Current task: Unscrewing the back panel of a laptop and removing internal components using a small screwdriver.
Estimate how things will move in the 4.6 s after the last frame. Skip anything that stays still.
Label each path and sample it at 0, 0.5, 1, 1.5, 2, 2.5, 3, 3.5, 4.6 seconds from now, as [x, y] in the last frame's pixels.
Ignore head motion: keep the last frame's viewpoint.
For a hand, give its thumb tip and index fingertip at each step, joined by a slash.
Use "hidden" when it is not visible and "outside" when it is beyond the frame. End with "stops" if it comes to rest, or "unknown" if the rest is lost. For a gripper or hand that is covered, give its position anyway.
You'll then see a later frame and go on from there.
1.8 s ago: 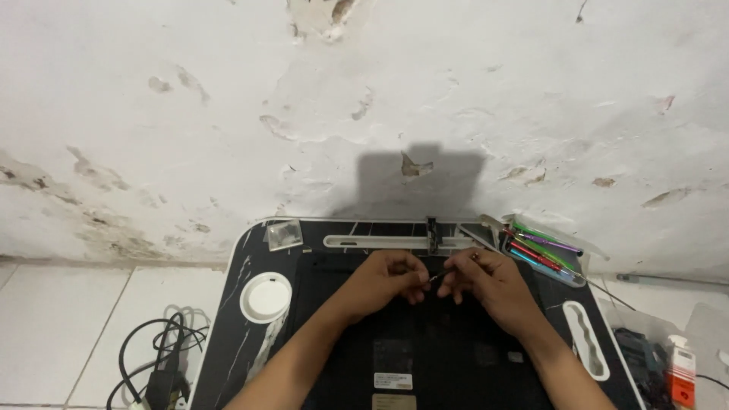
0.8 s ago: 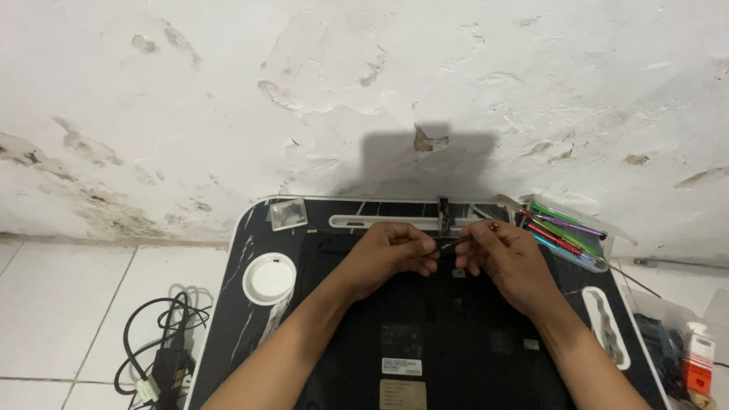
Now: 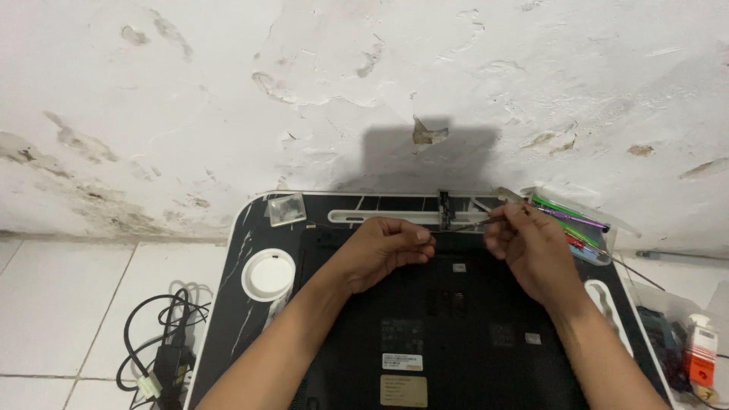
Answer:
small brown precision screwdriver: [492, 221] [468, 236] [474, 231] [475, 229] [470, 231] [459, 246] [478, 229] [461, 237] [453, 240]
left hand: [425, 236]/[428, 237] [436, 257]/[435, 243] [430, 243]/[428, 232] [427, 236]/[423, 210] [429, 239]/[430, 227] [430, 251]/[433, 243] [422, 234]/[425, 230] [434, 238]/[440, 233] [415, 219]/[417, 219]
right hand: [513, 205]/[493, 211] [485, 225]/[463, 230] [492, 220]/[473, 222] [491, 221]/[473, 222] [481, 230]/[467, 225] [462, 248]/[447, 245] [489, 227]/[471, 227] [465, 238]/[458, 245] [458, 244]/[446, 242]

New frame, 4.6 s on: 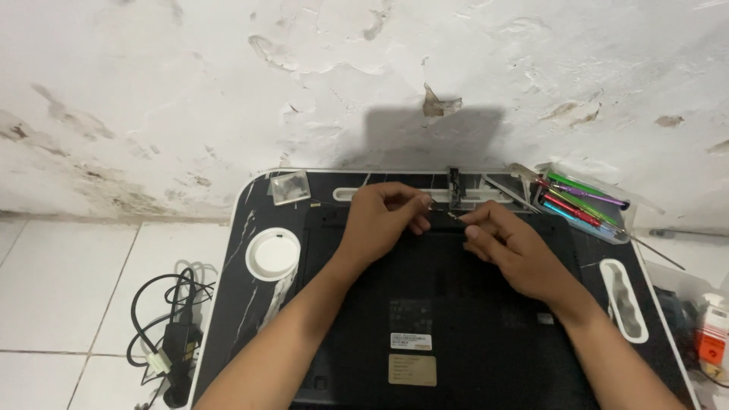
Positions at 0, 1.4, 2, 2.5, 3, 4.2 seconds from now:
left hand: [427, 201]/[428, 201] [444, 219]/[447, 215] [435, 215]/[438, 212] [437, 217]/[441, 213] [435, 221]/[442, 216] [444, 224]/[446, 226]
right hand: [472, 227]/[459, 225] [469, 225]/[467, 216] [468, 221]/[466, 212] [472, 220]/[470, 216] [465, 221]/[464, 222] [472, 233]/[476, 221]

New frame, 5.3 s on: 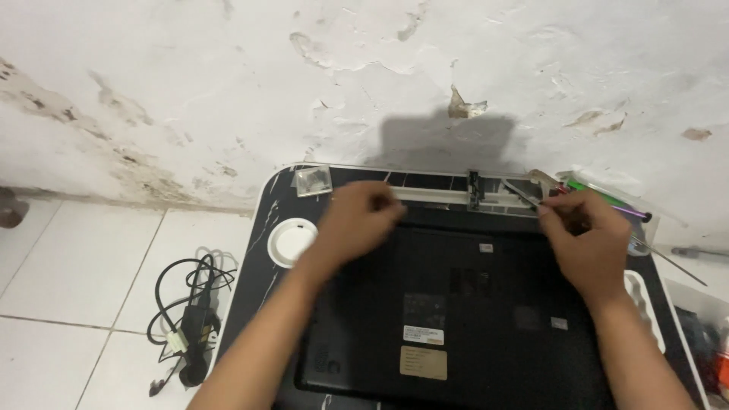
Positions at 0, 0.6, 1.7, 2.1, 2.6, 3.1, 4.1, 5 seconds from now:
small brown precision screwdriver: [551, 208] [552, 201] [557, 200] [582, 195] [707, 210] [649, 214] [636, 209] [629, 203]
left hand: [395, 213]/[394, 211] [285, 247]/[283, 243] [283, 254]/[284, 252] [274, 255]/[272, 255] [409, 232]/[407, 220] [404, 231]/[406, 209] [401, 226]/[399, 198] [396, 222]/[399, 200]
right hand: [543, 209]/[549, 206] [549, 204]/[553, 197] [554, 203]/[557, 197] [581, 199]/[578, 193] [715, 212]/[711, 205] [630, 215]/[668, 193] [618, 209]/[668, 201] [614, 203]/[664, 191]

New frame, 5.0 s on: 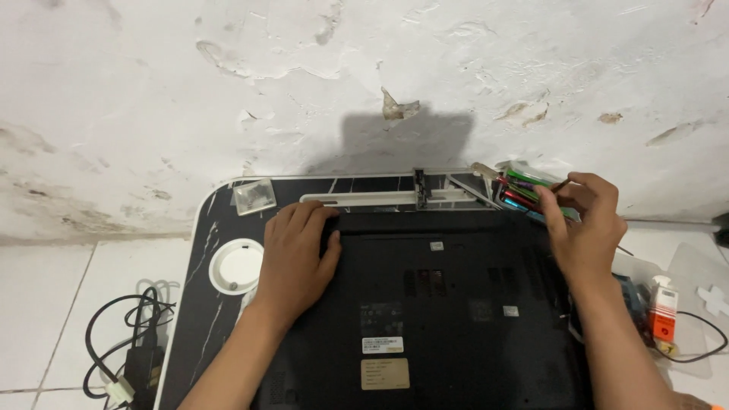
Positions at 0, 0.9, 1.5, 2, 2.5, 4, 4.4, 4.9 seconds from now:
right hand: [541, 190]/[581, 174] [548, 196]/[573, 181] [540, 198]/[579, 183] [546, 196]/[573, 180] [551, 202]/[576, 179] [550, 198]/[575, 179] [545, 198]/[572, 178] [552, 199]/[578, 174]

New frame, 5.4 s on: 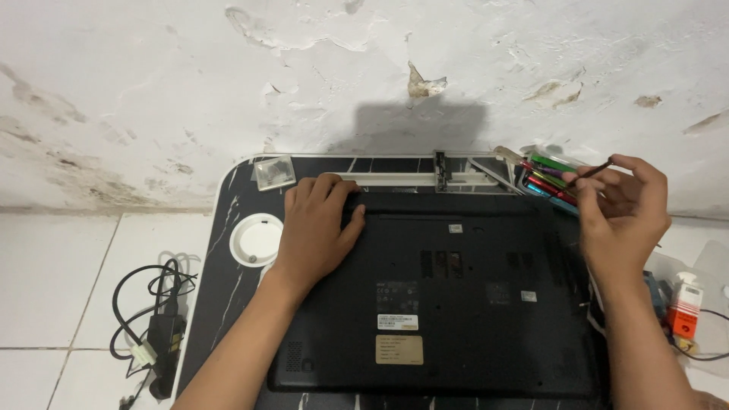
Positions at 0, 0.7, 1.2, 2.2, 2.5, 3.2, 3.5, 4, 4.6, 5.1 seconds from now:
small brown precision screwdriver: [589, 174] [586, 174] [584, 175] [585, 174] [584, 176] [588, 177] [575, 187] [533, 206] [503, 241] [503, 246]
left hand: [361, 210]/[357, 187] [361, 209]/[357, 188] [360, 209]/[356, 188] [361, 210]/[357, 187] [360, 211]/[356, 188] [359, 211]/[356, 189] [357, 210]/[354, 189] [272, 207]/[296, 189] [298, 212]/[319, 210] [293, 209]/[315, 207]
right hand: [585, 184]/[618, 157] [581, 182]/[615, 156] [572, 184]/[611, 157] [577, 182]/[606, 160] [581, 185]/[608, 159] [579, 182]/[615, 162] [571, 191]/[611, 164] [522, 214]/[560, 184] [494, 251]/[514, 222] [491, 257]/[510, 226]

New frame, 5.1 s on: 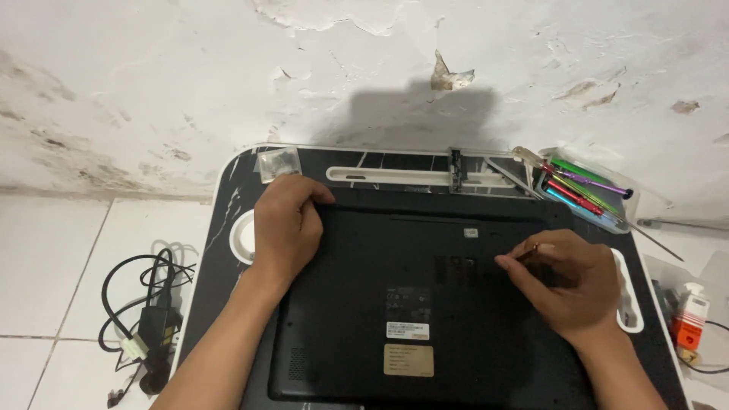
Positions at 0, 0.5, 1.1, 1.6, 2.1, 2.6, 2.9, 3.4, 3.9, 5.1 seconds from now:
small brown precision screwdriver: [523, 254] [518, 257] [518, 261] [511, 266] [511, 264] [505, 257] [506, 257] [507, 261] [510, 265] [503, 262]
right hand: [508, 264]/[534, 234] [502, 263]/[521, 262] [506, 273]/[522, 270] [513, 283]/[515, 248] [506, 273]/[517, 271] [511, 274]/[521, 248] [514, 273]/[519, 243] [499, 281]/[512, 254] [514, 287]/[525, 258] [511, 276]/[519, 248]

